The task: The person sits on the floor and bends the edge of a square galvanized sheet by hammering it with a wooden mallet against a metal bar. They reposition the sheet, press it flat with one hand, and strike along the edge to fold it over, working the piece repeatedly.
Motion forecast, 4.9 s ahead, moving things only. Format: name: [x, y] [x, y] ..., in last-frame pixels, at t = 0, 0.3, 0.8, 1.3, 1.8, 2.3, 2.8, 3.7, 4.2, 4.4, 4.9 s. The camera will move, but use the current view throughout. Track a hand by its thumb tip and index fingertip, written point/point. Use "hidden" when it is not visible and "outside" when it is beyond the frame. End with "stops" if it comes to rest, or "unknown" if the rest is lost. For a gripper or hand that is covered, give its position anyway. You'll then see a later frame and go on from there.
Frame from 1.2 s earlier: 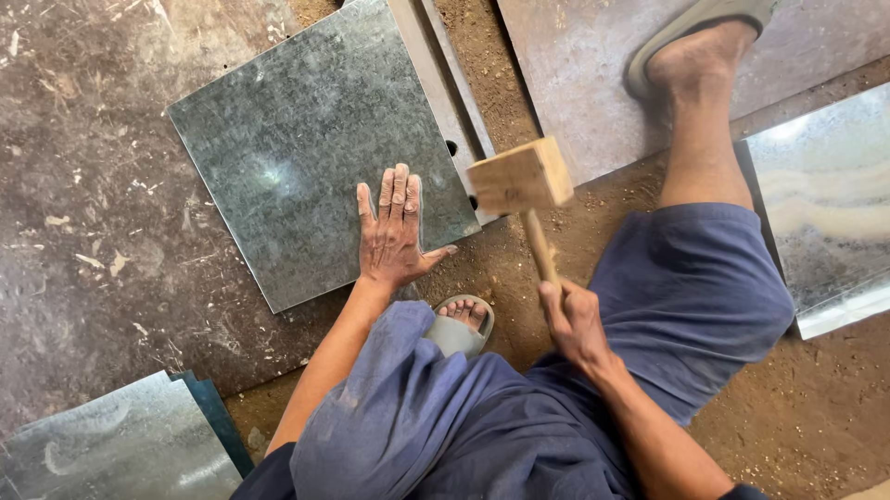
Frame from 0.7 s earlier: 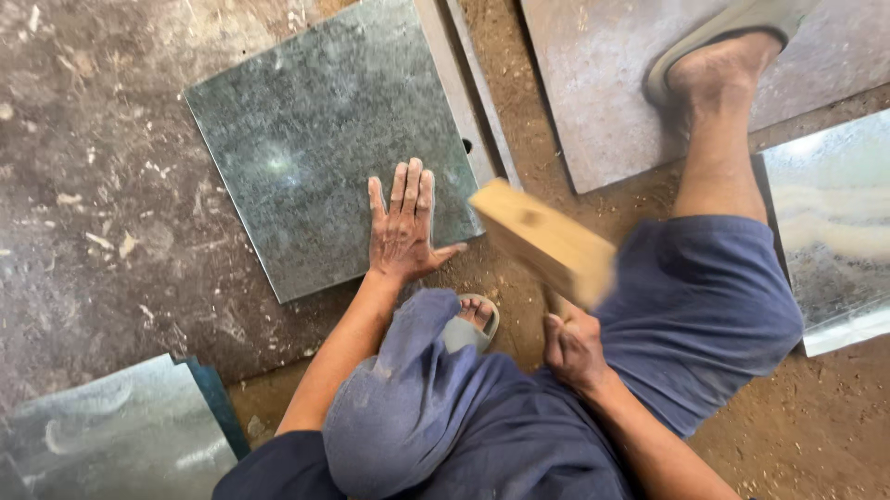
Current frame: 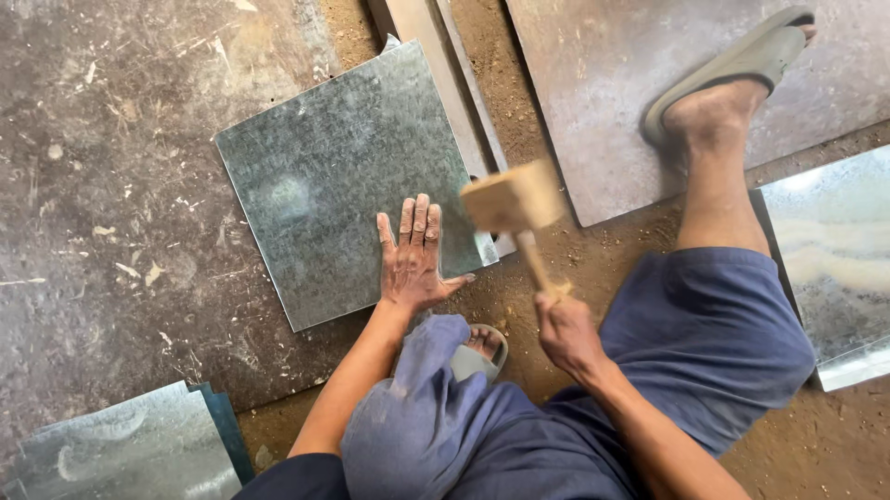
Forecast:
wooden mallet: [512, 199] [575, 160] [595, 213] [548, 235] [515, 201] [487, 86] outside [502, 154] [741, 136] [564, 106] [616, 36]
left hand: [471, 283]/[431, 207] [471, 281]/[432, 205] [471, 283]/[432, 206] [470, 281]/[430, 206] [451, 207]/[419, 175] [437, 203]/[398, 107] stops
right hand: [541, 297]/[546, 321] [538, 273]/[545, 287] [576, 315]/[565, 344] [564, 328]/[563, 350] [540, 281]/[553, 308] [526, 167]/[525, 196] [485, 129]/[493, 166] [539, 263]/[529, 272] [594, 253]/[573, 262] [552, 226]/[538, 253] [536, 177]/[520, 200]

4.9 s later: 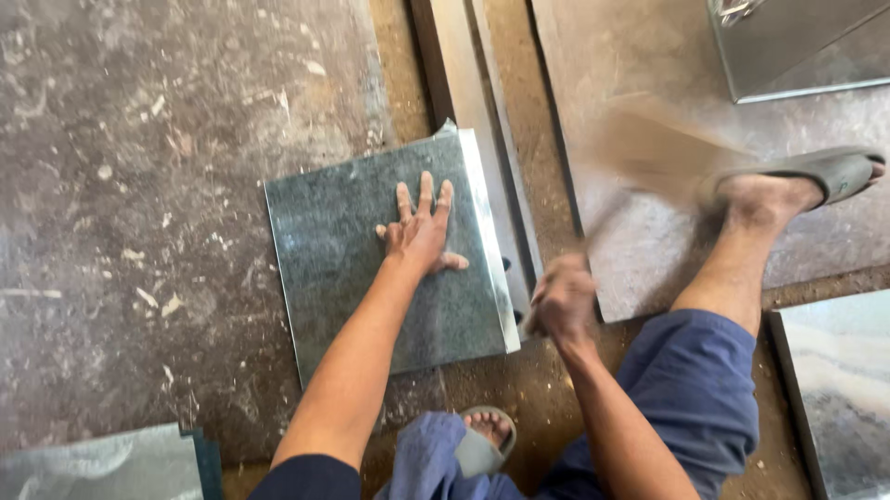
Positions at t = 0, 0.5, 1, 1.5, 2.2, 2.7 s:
wooden mallet: [661, 153] [633, 112] [561, 178] [769, 262] [568, 319] [550, 328]
left hand: [463, 267]/[448, 181] [461, 270]/[448, 184] [463, 266]/[449, 179] [470, 225]/[443, 183] stops
right hand: [568, 264]/[549, 283] [560, 228]/[545, 247] [553, 273]/[544, 296] [641, 353]/[614, 364] [565, 423]/[559, 451] [556, 425]/[552, 462]

